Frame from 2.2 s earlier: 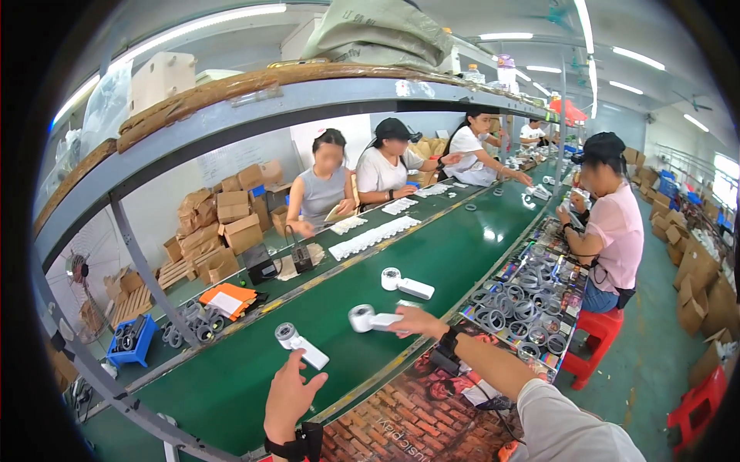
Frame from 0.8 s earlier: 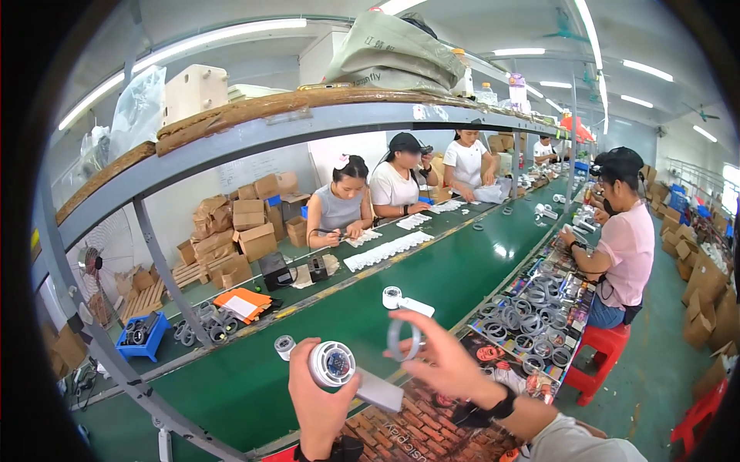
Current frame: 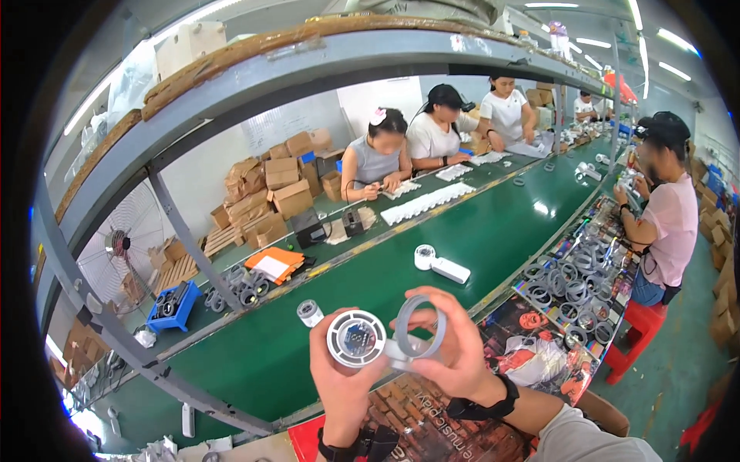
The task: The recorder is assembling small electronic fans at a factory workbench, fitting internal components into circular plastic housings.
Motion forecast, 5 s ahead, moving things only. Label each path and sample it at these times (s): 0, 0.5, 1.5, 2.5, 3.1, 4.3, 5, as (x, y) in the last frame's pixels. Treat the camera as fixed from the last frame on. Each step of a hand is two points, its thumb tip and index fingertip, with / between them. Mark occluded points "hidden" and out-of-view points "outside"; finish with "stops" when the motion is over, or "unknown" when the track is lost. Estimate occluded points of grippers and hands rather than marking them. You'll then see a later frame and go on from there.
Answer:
white handheld fan: (370, 344) (374, 344) (372, 343) (416, 361) (391, 347) (372, 346) (381, 342)
gray plastic ring: (420, 327) (417, 336) (413, 340) (417, 359) (389, 346) (395, 342) (395, 338)
left hand: (383, 355)/(343, 315) (392, 361)/(348, 313) (392, 360)/(346, 313) (419, 364)/(405, 324) (402, 357)/(384, 323) (393, 357)/(358, 317) (397, 356)/(370, 320)
right hand: (410, 365)/(426, 292) (406, 374)/(418, 306) (403, 376)/(414, 316) (402, 330)/(380, 323) (393, 365)/(382, 317) (398, 372)/(390, 331) (400, 365)/(393, 312)

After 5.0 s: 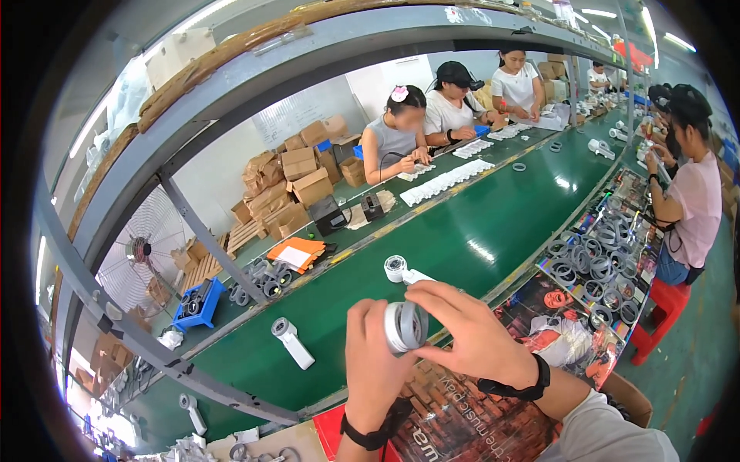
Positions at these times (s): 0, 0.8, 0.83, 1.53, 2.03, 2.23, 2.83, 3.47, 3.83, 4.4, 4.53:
white handheld fan: (400, 328) (388, 333) (388, 333) (403, 330) (438, 351) (426, 341) (406, 300) (426, 264) stops
white handheld fan: (406, 273) (406, 273) (406, 273) (406, 273) (406, 273) (406, 273) (406, 273) (356, 301) (329, 345) (523, 460) outside
gray plastic ring: (413, 325) (410, 327) (409, 327) (407, 328) (437, 349) (420, 332) (389, 283) hidden hidden hidden hidden
left hand: (417, 342)/(387, 306) (406, 354)/(368, 302) (405, 354)/(367, 301) (411, 343)/(387, 308) (446, 355)/(438, 319) (426, 345)/(407, 311) (351, 313)/(332, 298) (335, 320)/(325, 309) (346, 312)/(334, 304) (429, 325)/(393, 287) (413, 331)/(377, 292)

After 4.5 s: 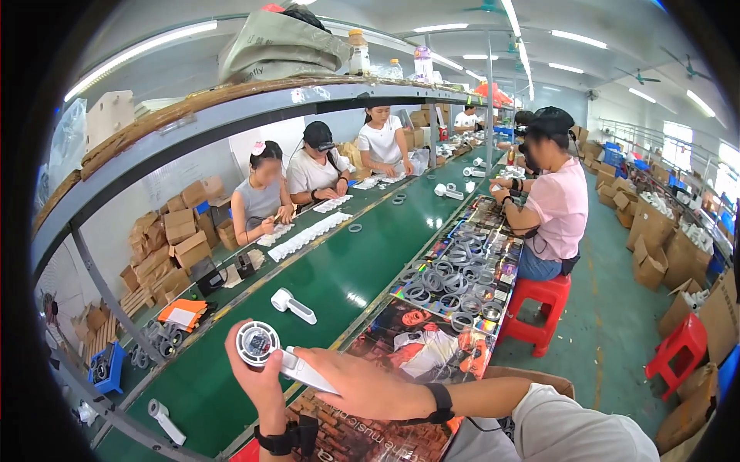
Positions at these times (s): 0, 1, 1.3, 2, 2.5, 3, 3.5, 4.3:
white handheld fan: (277, 355) (225, 362) (217, 365) (244, 382) (245, 355) (281, 317) (274, 333) (256, 338)
gray plastic ring: hidden hidden hidden (359, 345) (270, 327) (286, 317) (277, 311) (288, 313)
left hand: (277, 350)/(245, 323) (238, 364)/(207, 326) (248, 369)/(216, 329) (290, 385)/(270, 343) (272, 385)/(254, 340) (263, 383)/(265, 346) (253, 381)/(265, 346) (271, 360)/(235, 332)
right hand: (320, 392)/(301, 349) (440, 284)/(432, 277) (429, 290)/(421, 281) (380, 327)/(382, 320) (296, 339)/(273, 324) (283, 351)/(283, 336) (286, 350)/(270, 329) (292, 367)/(292, 308)

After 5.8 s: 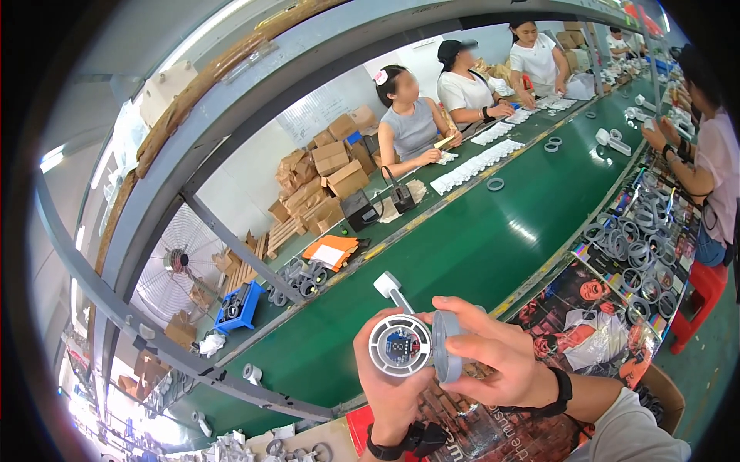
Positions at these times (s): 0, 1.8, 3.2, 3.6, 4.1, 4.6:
white handheld fan: (393, 292) (411, 293) (408, 329) (414, 328) (408, 296) (408, 296)
white handheld fan: (407, 346) (430, 277) stops
gray plastic ring: hidden (417, 276) hidden (398, 324) (374, 294) (374, 294)
gray plastic ring: (446, 346) (420, 259) stops
gray plastic ring: hidden (461, 326) (450, 321) (448, 325) stops
left hand: (433, 364)/(383, 316) (397, 315)/(402, 308) (452, 364)/(452, 344) (451, 359)/(450, 341) (445, 326)/(446, 325) (444, 323)/(444, 325)
right hand: (441, 381)/(443, 345) (468, 332)/(456, 316) (443, 333)/(434, 318) (440, 337)/(451, 341) (445, 336)/(443, 318) (448, 339)/(446, 320)

